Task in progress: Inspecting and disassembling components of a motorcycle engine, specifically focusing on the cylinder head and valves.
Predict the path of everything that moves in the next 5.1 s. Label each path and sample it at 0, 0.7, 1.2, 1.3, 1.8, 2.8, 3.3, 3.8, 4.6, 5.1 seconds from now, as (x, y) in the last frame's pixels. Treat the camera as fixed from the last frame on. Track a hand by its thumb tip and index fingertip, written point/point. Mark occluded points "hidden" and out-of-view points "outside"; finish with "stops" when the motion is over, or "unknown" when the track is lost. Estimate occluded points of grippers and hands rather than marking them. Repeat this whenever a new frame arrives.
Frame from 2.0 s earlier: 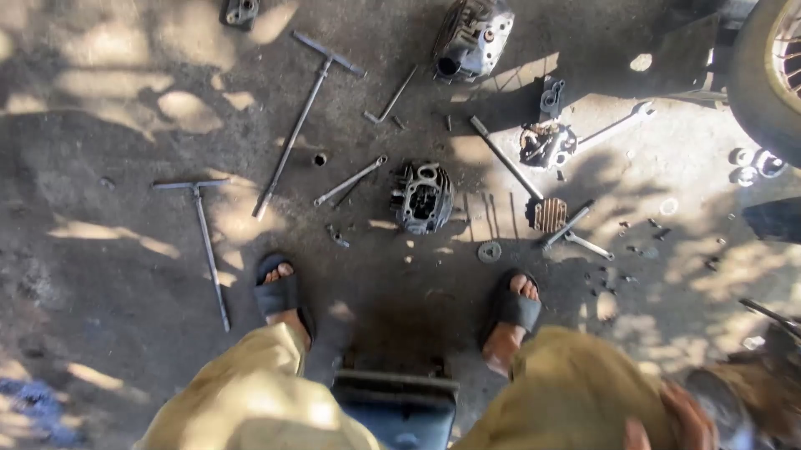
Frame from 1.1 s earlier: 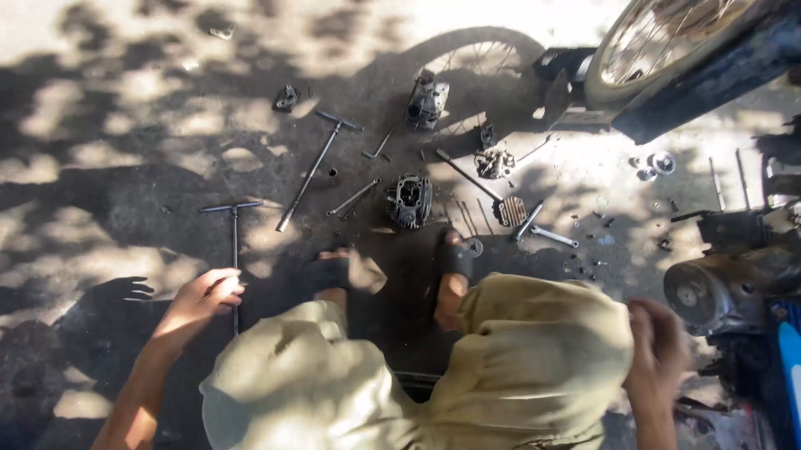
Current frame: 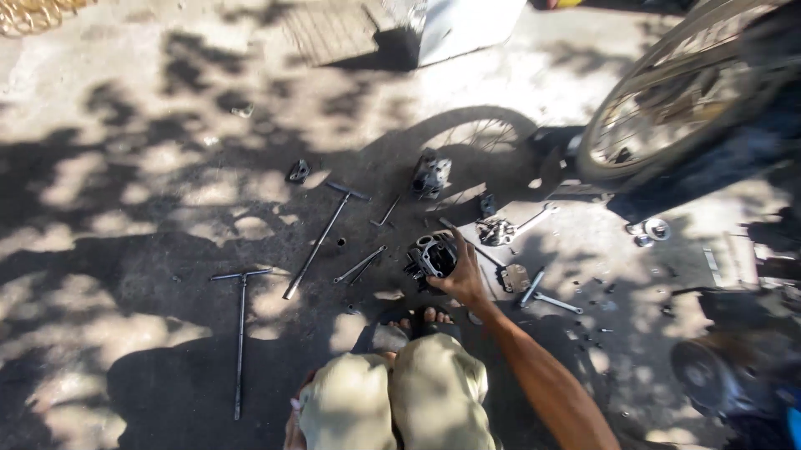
finned aluminum cylinder head: (433, 259) outside (420, 393) (420, 391) (428, 375) (426, 363) (428, 352) (427, 360) (428, 353) (432, 356)
left hand: (282, 389)/(309, 369) outside (456, 431)/(366, 388) (456, 421)/(368, 384) (446, 419)/(440, 380) (426, 377)/(434, 344) (425, 361)/(437, 362) (429, 366)/(427, 370) (418, 369)/(424, 352) (436, 349)/(432, 384)
right hand: (430, 278)/(456, 226) outside (443, 373)/(381, 387) (468, 349)/(384, 375) outside/(500, 361) (450, 433)/(455, 313) (450, 424)/(455, 309) (453, 430)/(461, 312) (446, 434)/(443, 351) (455, 423)/(462, 342)

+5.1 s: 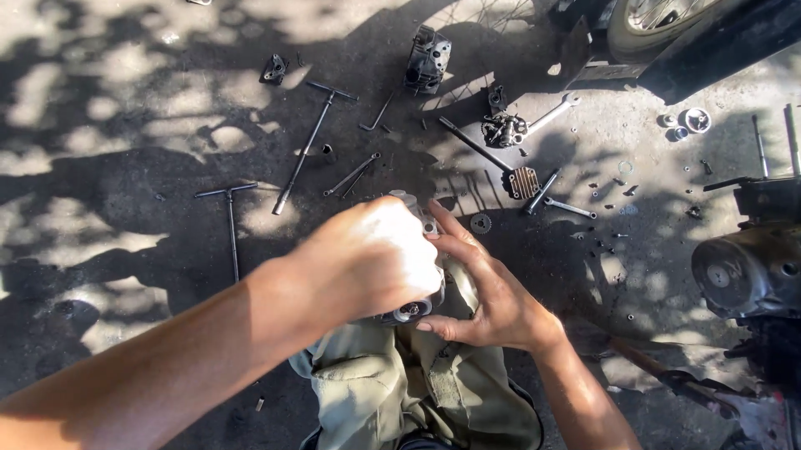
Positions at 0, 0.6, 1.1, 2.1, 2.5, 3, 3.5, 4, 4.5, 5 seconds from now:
finned aluminum cylinder head: (407, 260) (396, 265) (393, 268) (378, 262) (378, 260) (378, 253) (378, 252) (376, 254) (376, 253) (385, 241)
left hand: (401, 249)/(395, 287) (370, 219)/(361, 249) (375, 217)/(365, 242) (353, 206)/(363, 233) (345, 201)/(344, 225) (356, 203)/(333, 215) (367, 195)/(356, 214) (374, 192)/(353, 216) (375, 192)/(361, 218) (375, 228)/(361, 226)
right hand: (421, 327)/(427, 238) (427, 295)/(423, 261) (435, 297)/(416, 276) (414, 276)/(405, 268) (414, 272)/(406, 263) (426, 272)/(394, 257) (412, 249)/(397, 249) (411, 253)/(395, 253) (413, 253)/(397, 253) (424, 277)/(406, 265)

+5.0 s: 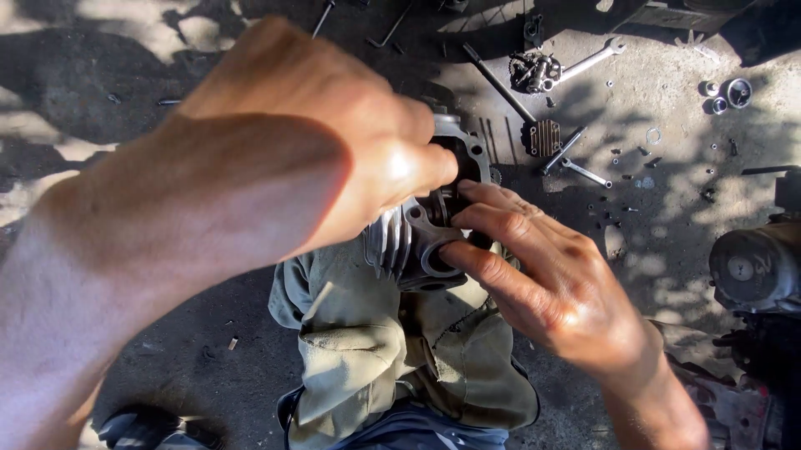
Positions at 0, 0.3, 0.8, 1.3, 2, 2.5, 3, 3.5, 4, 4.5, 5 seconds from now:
finned aluminum cylinder head: (428, 206) (438, 199) (442, 216) (436, 226) (430, 239) (427, 241) (430, 240) (431, 237) (434, 231) stops
steel rocker arm: (444, 206) (451, 204) (453, 235) (442, 257) (432, 275) (429, 276) (429, 275) (437, 275) (443, 244) hidden hidden
left hand: (415, 186)/(392, 180) (383, 228)/(396, 201) (368, 286)/(375, 266) (385, 303)/(380, 282) (386, 297)/(382, 283) (374, 311)/(374, 295) (373, 308)/(374, 292) (381, 310)/(378, 288) (429, 315)/(442, 251) (412, 248)/(404, 269) (418, 271)/(401, 296)
right hand: (478, 262)/(455, 243) (482, 281)/(460, 256) (464, 318)/(453, 301) (447, 312)/(454, 286) (443, 314)/(445, 303) (438, 326)/(445, 300) (445, 327)/(447, 300) (448, 329)/(454, 306) (446, 321)/(464, 312) (442, 315)/(453, 293) (448, 325)/(454, 287)

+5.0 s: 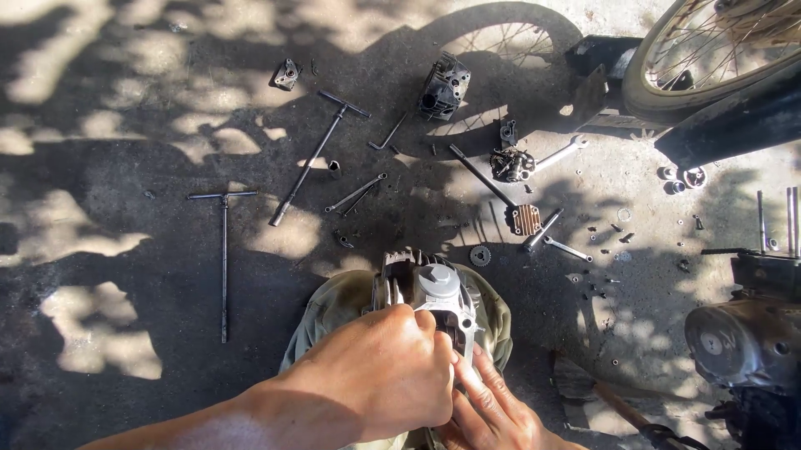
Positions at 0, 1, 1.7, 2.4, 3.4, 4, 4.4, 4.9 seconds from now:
finned aluminum cylinder head: (425, 328) (427, 322) (474, 306) (411, 340) (458, 352) (468, 353) (454, 359) (431, 352)
short steel rocker shaft: hidden hidden (348, 360) hidden (523, 357) (507, 376) (491, 381) (482, 383)
steel rocker arm: hidden (434, 348) hidden hidden (446, 364) (452, 364) (464, 389) hidden
left hand: (412, 367)/(398, 389) (350, 270)/(363, 270) (336, 352)/(342, 355) (425, 362)/(422, 333) (450, 338)/(460, 317) (438, 326)/(447, 311) (458, 364)/(469, 345) (415, 391)/(420, 417)
right hand: (440, 412)/(444, 375) (434, 398)/(455, 385) (514, 377)/(513, 367) (445, 424)/(421, 405) (534, 368)/(527, 351) (513, 390)/(518, 371) (491, 394)/(488, 375) (482, 396)/(481, 377)

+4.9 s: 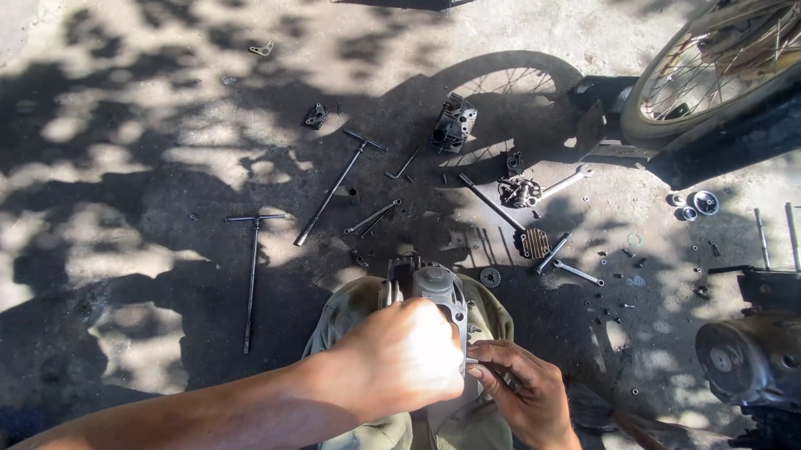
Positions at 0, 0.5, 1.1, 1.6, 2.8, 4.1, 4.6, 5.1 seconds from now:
finned aluminum cylinder head: (425, 331) (426, 327) (426, 325) (422, 324) (425, 322) (420, 315) stops
short steel rocker shaft: (472, 361) (472, 355) (470, 356) (468, 354) (467, 350) (460, 339) stops
left hand: (410, 364)/(413, 385) (404, 344)/(404, 369) (413, 345)/(405, 359) (403, 326)/(402, 354) (401, 321)/(393, 358) (421, 326)/(412, 326) (416, 340)/(396, 339) (402, 321)/(392, 330)
right hand: (472, 373)/(471, 356) (474, 369)/(475, 349) (475, 369)/(472, 349) (471, 367)/(472, 348) (463, 358)/(468, 337) (466, 347)/(461, 333) stops

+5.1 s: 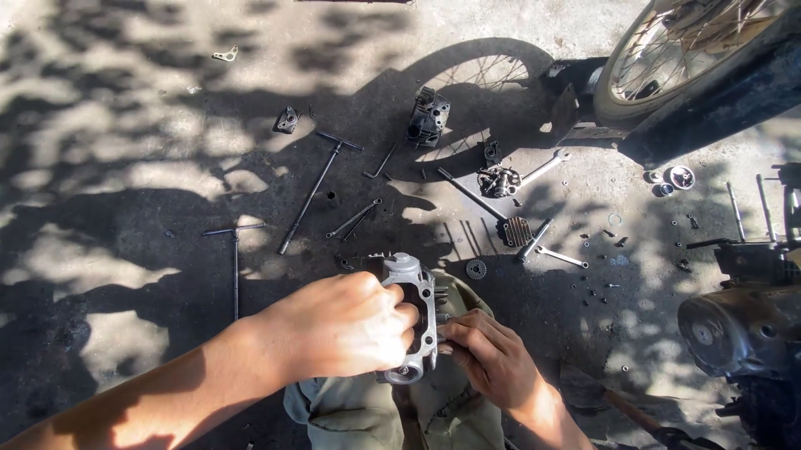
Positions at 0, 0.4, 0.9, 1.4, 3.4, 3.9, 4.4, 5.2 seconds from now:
finned aluminum cylinder head: (398, 319) (398, 315) (403, 323) (403, 330) (394, 329) (413, 331) (413, 331) (422, 315)
small double ring wrench: (354, 219) (354, 219) (354, 219) (354, 219) (354, 219) (354, 219) (370, 222) (269, 352)
left hand: (381, 329)/(371, 340) (381, 313)/(372, 318) (373, 316)/(363, 277) (357, 361)/(341, 345) unknown
right hand: (446, 349)/(441, 331) (442, 348)/(441, 330) (450, 356)/(446, 336) (451, 360)/(448, 344) (358, 361)/(379, 288) (425, 214)/(431, 195) (389, 215)/(391, 217) (367, 375)/(368, 291)

